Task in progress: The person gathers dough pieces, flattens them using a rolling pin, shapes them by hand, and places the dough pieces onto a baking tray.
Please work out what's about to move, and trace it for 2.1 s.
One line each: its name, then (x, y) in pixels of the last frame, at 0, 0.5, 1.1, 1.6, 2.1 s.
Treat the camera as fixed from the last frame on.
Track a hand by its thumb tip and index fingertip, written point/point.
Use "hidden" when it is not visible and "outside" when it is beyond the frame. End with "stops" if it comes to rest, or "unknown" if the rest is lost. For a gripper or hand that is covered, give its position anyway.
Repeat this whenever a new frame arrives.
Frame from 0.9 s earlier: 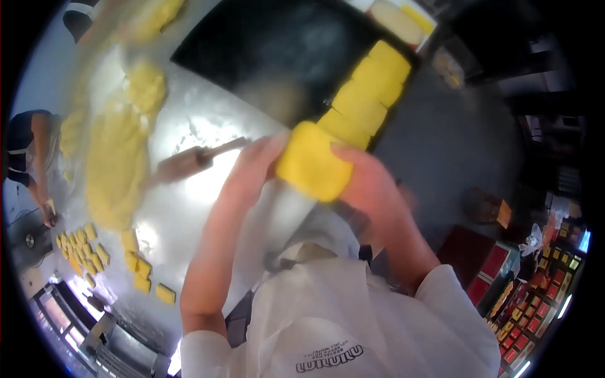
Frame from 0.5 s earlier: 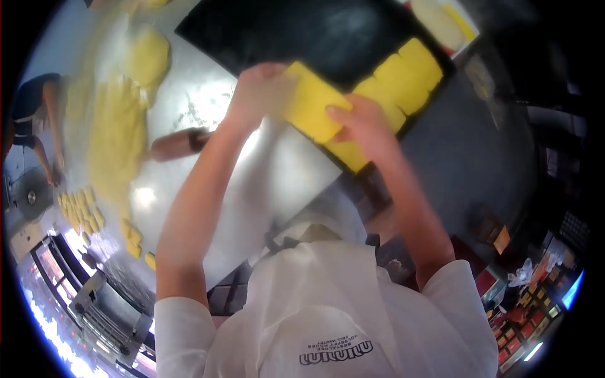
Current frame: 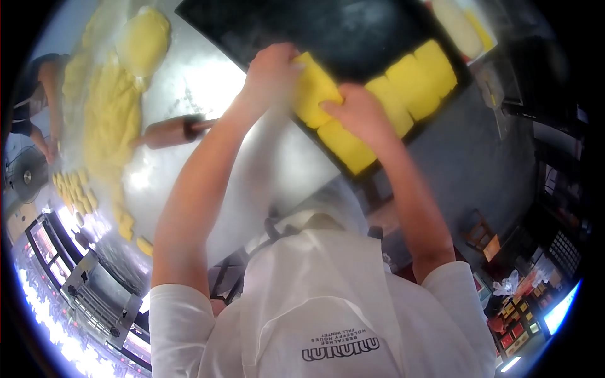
left hand: (297, 63)/(293, 57) (298, 62)/(291, 56) (294, 88)/(295, 69) (315, 75)/(323, 59) (435, 48)/(423, 36)
right hand: (328, 105)/(340, 103) (340, 98)/(351, 104) (344, 75)/(340, 79) (359, 75)/(350, 76) (417, 143)/(412, 140)

